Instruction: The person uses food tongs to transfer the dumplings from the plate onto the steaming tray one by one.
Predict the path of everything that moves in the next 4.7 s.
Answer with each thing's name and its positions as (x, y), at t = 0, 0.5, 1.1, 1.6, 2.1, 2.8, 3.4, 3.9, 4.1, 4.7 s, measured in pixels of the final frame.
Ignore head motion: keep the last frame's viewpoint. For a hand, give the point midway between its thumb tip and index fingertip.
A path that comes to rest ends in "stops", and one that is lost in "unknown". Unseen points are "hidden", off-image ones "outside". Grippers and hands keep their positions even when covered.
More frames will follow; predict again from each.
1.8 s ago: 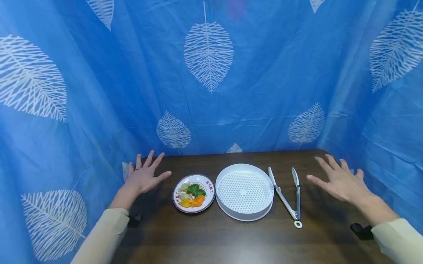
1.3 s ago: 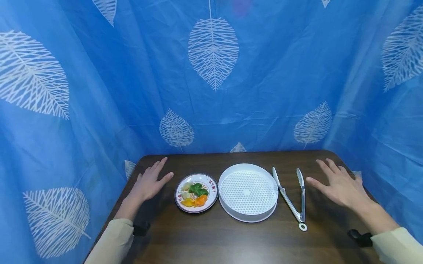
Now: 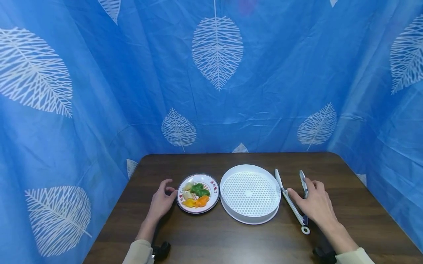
metal food tongs with white tips: (296, 202) (296, 200) (295, 200) (296, 199) (296, 199) (301, 195) (290, 186) (274, 183) (267, 183) (246, 190)
right hand: (300, 184) (298, 189) (299, 192) (300, 195) (299, 201) (305, 197) (291, 189) (277, 183) (272, 184) (251, 191)

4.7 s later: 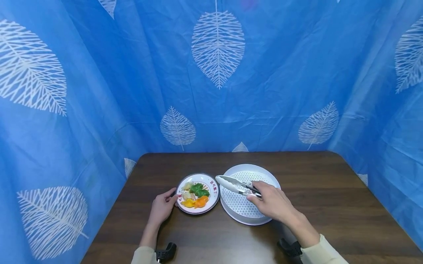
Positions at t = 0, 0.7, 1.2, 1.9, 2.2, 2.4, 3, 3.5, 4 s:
metal food tongs with white tips: (247, 191) (230, 197) (226, 199) (226, 202) (226, 202) (227, 201) (239, 190) (252, 188) (258, 194)
orange dumpling: (202, 201) (202, 201) (202, 201) (202, 201) (202, 201) (203, 199) (212, 186) (224, 181) (231, 188)
right hand: (251, 192) (235, 199) (232, 200) (230, 203) (231, 204) (233, 203) (245, 194) (257, 191) (262, 196)

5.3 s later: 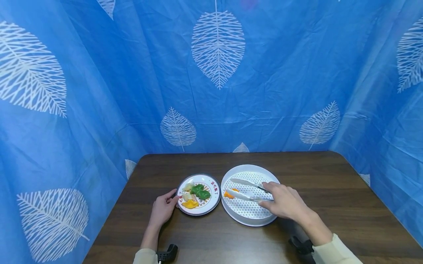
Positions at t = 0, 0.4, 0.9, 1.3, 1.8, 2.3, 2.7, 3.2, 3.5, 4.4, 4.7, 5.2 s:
metal food tongs with white tips: (258, 194) (248, 190) (233, 193) (225, 196) (222, 198) (223, 198) (224, 198) (225, 197) (228, 193) (250, 183) (257, 184) (258, 188)
green dumpling: (204, 194) (204, 194) (204, 194) (204, 194) (204, 194) (204, 195) (205, 193) (202, 197) (202, 192) (222, 178) (229, 179) (233, 183)
right hand: (262, 195) (253, 192) (238, 195) (230, 200) (226, 202) (227, 204) (228, 203) (228, 202) (230, 200) (252, 187) (259, 188) (261, 191)

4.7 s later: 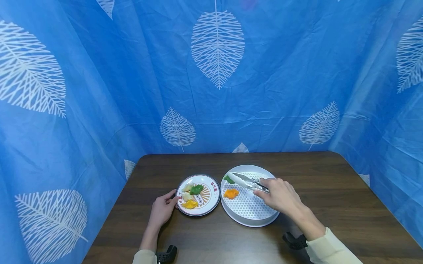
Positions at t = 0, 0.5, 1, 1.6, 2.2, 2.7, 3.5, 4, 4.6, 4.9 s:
metal food tongs with white tips: (256, 185) (258, 188) (257, 189) (256, 188) (238, 193) (228, 199) (219, 206) (218, 207) (219, 206) (221, 205)
right hand: (258, 188) (261, 191) (260, 193) (257, 190) (243, 198) (233, 204) (224, 212) stops

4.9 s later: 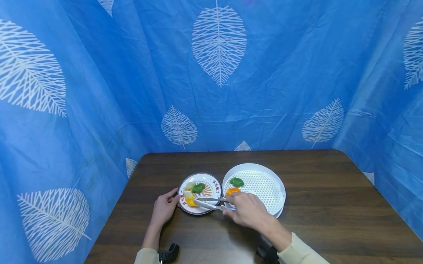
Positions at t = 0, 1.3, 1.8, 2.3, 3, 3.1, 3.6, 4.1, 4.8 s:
metal food tongs with white tips: (223, 204) (249, 198) (261, 197) (276, 202) (274, 205) (274, 205) (273, 206) (263, 204) (232, 201)
yellow dumpling: (192, 202) (211, 191) (224, 189) (238, 194) (237, 202) (237, 203) stops
right hand: (226, 208) (251, 202) (265, 201) (279, 205) (277, 208) (277, 208) (277, 209) (267, 206) (237, 205)

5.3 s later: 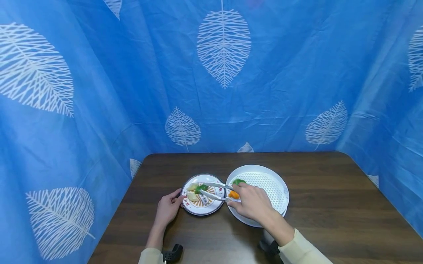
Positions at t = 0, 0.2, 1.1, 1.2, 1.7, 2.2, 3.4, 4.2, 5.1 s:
metal food tongs with white tips: (227, 193) (226, 191) (226, 193) (226, 193) (229, 192) (235, 193) (270, 199) (287, 205) (285, 206)
green dumpling: (201, 188) (201, 188) (198, 190) (198, 190) (198, 191) (202, 190) (233, 190) (250, 198) (251, 197)
right hand: (231, 198) (230, 196) (229, 197) (229, 197) (230, 196) (236, 197) (272, 202) (289, 208) (288, 209)

